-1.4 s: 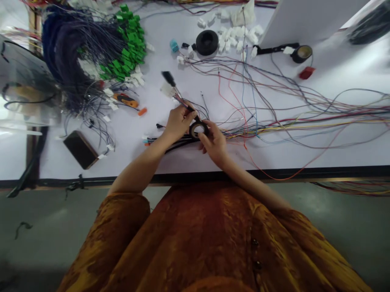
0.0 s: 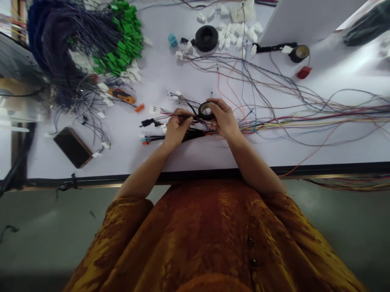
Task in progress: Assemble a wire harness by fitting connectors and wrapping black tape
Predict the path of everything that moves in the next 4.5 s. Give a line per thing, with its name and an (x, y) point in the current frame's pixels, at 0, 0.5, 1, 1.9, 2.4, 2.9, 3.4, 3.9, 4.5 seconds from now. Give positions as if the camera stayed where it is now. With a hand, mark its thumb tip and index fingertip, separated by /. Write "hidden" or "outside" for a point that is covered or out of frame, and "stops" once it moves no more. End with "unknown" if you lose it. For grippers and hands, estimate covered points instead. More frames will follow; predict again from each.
thin black tape roll: (207, 111) (202, 126) (202, 122) (202, 117) (209, 137) (216, 157) stops
multicolored wire harness: (213, 131) (227, 132) (210, 131) (211, 133) (207, 136) (208, 134) (205, 136) (206, 134) (209, 135)
right hand: (207, 100)/(206, 102) (202, 119)/(204, 115) (205, 120)/(202, 116) (200, 124)/(199, 113) (195, 137)/(194, 141) (198, 131)/(197, 126) (196, 127)/(194, 122) (200, 127)/(201, 131) (200, 128)/(201, 131)

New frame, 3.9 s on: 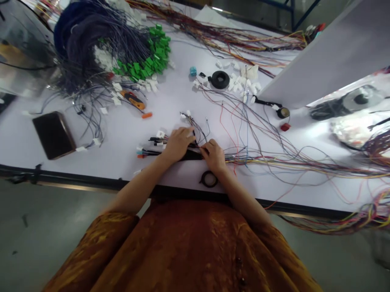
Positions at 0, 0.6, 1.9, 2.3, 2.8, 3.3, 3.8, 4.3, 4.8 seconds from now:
light blue connector: (193, 72) (193, 72) (171, 120) (171, 123) (180, 127) (178, 125) (181, 122) (176, 118) (178, 123)
left hand: (189, 140)/(194, 139) (183, 134)/(186, 134) (177, 111)/(180, 114) (180, 118)/(176, 117) (175, 112)/(186, 122) (170, 110)/(180, 119) (174, 115)/(179, 117) (170, 113)/(172, 111) (168, 110)/(173, 118)
right hand: (200, 147)/(200, 151) (200, 148)/(200, 151) (199, 134)/(200, 136) (239, 114)/(240, 116) (196, 135)/(199, 140) (188, 120)/(189, 124) (190, 120)/(191, 122) (190, 141)/(189, 139) (186, 140)/(187, 144)

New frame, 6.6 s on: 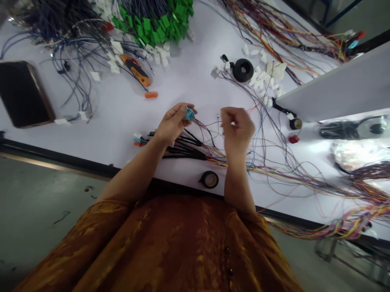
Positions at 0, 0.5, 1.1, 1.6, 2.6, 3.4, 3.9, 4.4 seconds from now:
multicolored wire harness: (210, 158) (211, 158) (210, 157) (209, 157) (223, 159) (216, 158) (215, 159) (211, 155)
light blue connector: (190, 114) (188, 114) (188, 113) (189, 114) (193, 119) (180, 110) (180, 109) (181, 106)
left hand: (189, 103)/(193, 109) (187, 100)/(192, 108) (185, 101)/(192, 107) (188, 102)/(192, 108) (195, 110)/(197, 114) (176, 103)/(186, 105) (176, 103)/(184, 104) (178, 108)/(182, 95)
right hand: (221, 114)/(218, 117) (215, 122)/(215, 125) (199, 120)/(198, 124) (199, 119)/(200, 128) (196, 123)/(197, 130) (264, 168)/(262, 164) (237, 177)/(245, 170) (266, 164)/(265, 163)

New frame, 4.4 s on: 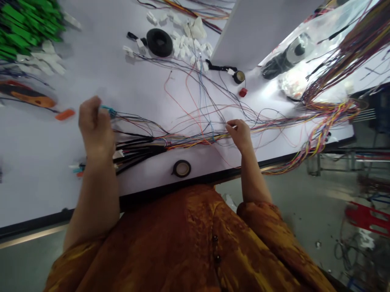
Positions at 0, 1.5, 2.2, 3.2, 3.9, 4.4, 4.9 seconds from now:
multicolored wire harness: (177, 145) (173, 143) (169, 144) (170, 147) (180, 146) (168, 150) (155, 147)
light blue connector: (110, 112) (117, 115) (117, 115) (117, 115) (117, 115) (120, 118) hidden
left hand: (103, 115)/(97, 99) (210, 125)/(215, 118) (211, 119)/(207, 122) (209, 147)/(206, 140) (181, 123)/(185, 109) (125, 124)/(127, 108) (108, 116)/(103, 110)
right hand: (227, 128)/(226, 127) (226, 131)/(230, 130) (224, 131)/(229, 131) (213, 115)/(214, 129) (228, 150)/(228, 151) (219, 135)/(205, 111) (71, 129)/(72, 131)

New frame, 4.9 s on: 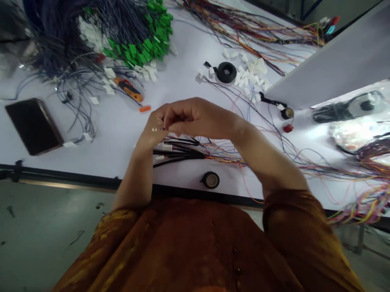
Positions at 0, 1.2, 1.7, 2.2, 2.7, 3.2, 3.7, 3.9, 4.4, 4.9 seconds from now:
light blue connector: hidden (179, 117) (181, 118) (181, 118) (183, 118) (177, 127) (179, 126) (179, 125) (183, 134) (188, 138)
left hand: (180, 120)/(177, 115) (177, 110)/(182, 109) (179, 111)/(184, 110) (180, 112)/(185, 112) (182, 115)/(186, 113) (178, 110)/(183, 124) (182, 111)/(184, 124) (181, 109)/(183, 123) (190, 123)/(190, 133) (196, 130)/(197, 135)
right hand: (172, 128)/(173, 129) (189, 122)/(192, 128) (188, 118)/(191, 123) (191, 121)/(193, 126) (190, 119)/(192, 125) (220, 129)/(218, 132) (207, 139)/(207, 144) (213, 146)/(217, 155) (222, 130)/(219, 133) (214, 140)/(213, 137)

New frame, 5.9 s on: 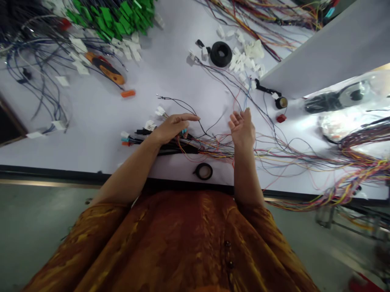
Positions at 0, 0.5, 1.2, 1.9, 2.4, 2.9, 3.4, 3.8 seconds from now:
light blue connector: (185, 131) (184, 133) (167, 109) (170, 107) (170, 108) (177, 112) (179, 114) (172, 109)
left hand: (189, 125)/(199, 121) (189, 123)/(198, 121) (169, 100)/(173, 102) (169, 95)/(175, 102) (167, 92)/(176, 101) (176, 99)/(180, 109) (179, 100)/(183, 111) (167, 92)/(179, 105)
right hand: (247, 108)/(244, 113) (183, 103)/(184, 104) (187, 93)/(186, 99) (194, 105)/(195, 109) (184, 114)/(184, 121) (180, 114)/(181, 122) (186, 114)/(185, 119) (189, 116)/(187, 119)

